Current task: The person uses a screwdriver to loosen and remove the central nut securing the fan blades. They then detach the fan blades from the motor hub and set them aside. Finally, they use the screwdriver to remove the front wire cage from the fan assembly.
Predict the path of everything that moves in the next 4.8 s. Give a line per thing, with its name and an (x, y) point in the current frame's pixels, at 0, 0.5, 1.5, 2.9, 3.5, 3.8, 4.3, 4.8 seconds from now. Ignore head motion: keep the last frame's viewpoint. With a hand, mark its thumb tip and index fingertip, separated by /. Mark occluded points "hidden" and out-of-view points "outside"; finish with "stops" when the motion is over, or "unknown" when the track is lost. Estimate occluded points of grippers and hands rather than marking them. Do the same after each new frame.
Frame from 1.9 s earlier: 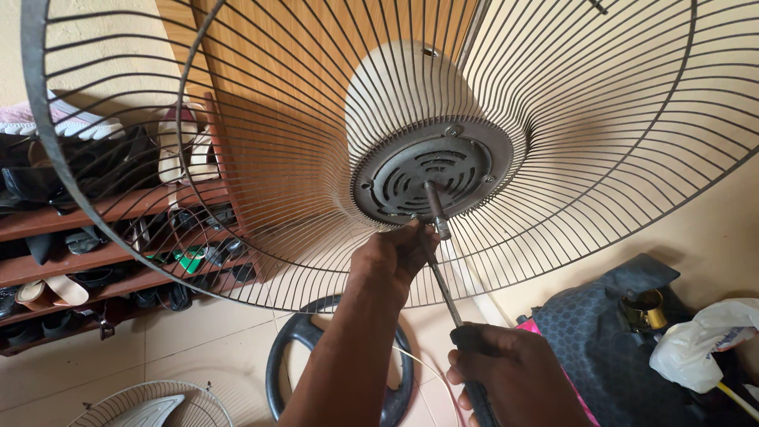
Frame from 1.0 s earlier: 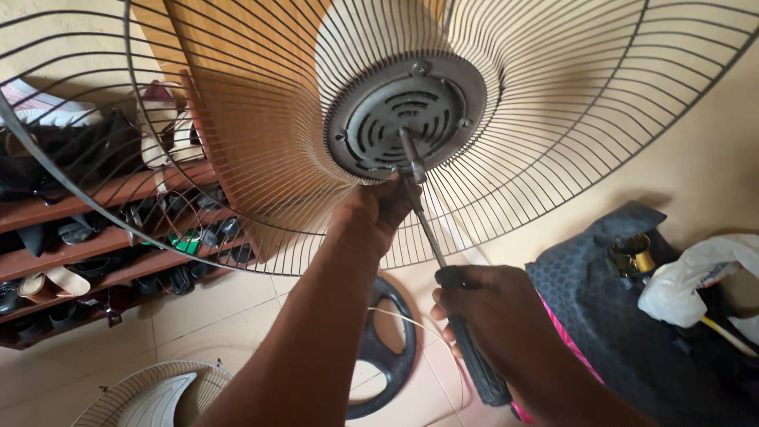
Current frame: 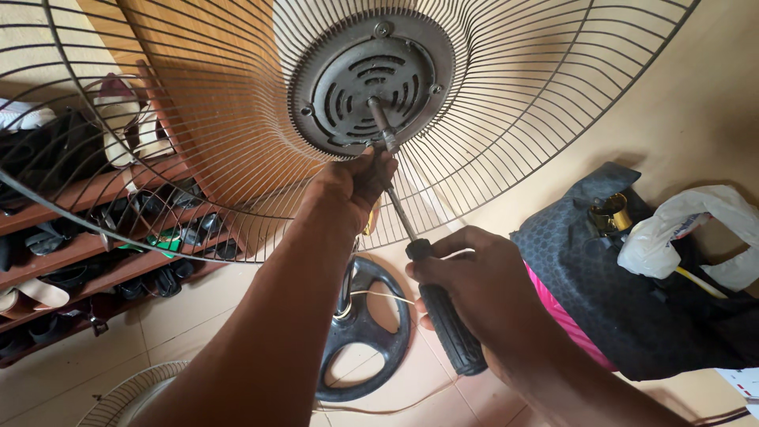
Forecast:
black-handled screwdriver: (422, 257) (421, 251) (419, 248) (407, 244) (411, 250) (406, 248) (406, 248) (421, 237)
left hand: (367, 151)/(377, 150) (367, 149)/(379, 148) (374, 147)/(379, 142) (367, 141)/(377, 138) (369, 151)/(375, 147) (368, 140)/(376, 133) (368, 145)/(373, 139) (371, 148)/(377, 143)
right hand: (411, 262)/(422, 263) (410, 251)/(420, 258) (403, 253)/(422, 252) (404, 240)/(409, 253) (408, 246)/(410, 260) (403, 246)/(402, 256) (404, 243)/(407, 261) (412, 257)/(416, 257)

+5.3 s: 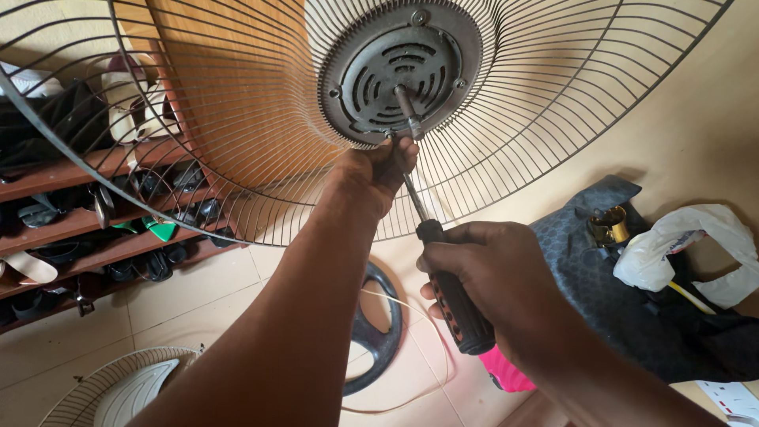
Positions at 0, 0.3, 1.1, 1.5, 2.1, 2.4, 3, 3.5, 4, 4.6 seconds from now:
left hand: (387, 139)/(395, 138) (387, 140)/(395, 139) (396, 152)/(405, 156) (399, 154)/(404, 157) (409, 150)/(407, 156) (401, 156)/(413, 166) (405, 161)/(416, 165) (403, 161)/(410, 165) (406, 165)/(414, 167) (367, 141)/(384, 146)
right hand: (428, 252)/(427, 263) (423, 248)/(422, 258) (408, 279)/(425, 244) (438, 276)/(455, 255) (417, 259)/(432, 275) (427, 244)/(423, 287) (419, 261)/(425, 278) (410, 262)/(423, 263) (432, 248)/(420, 281) (412, 250)/(419, 277)

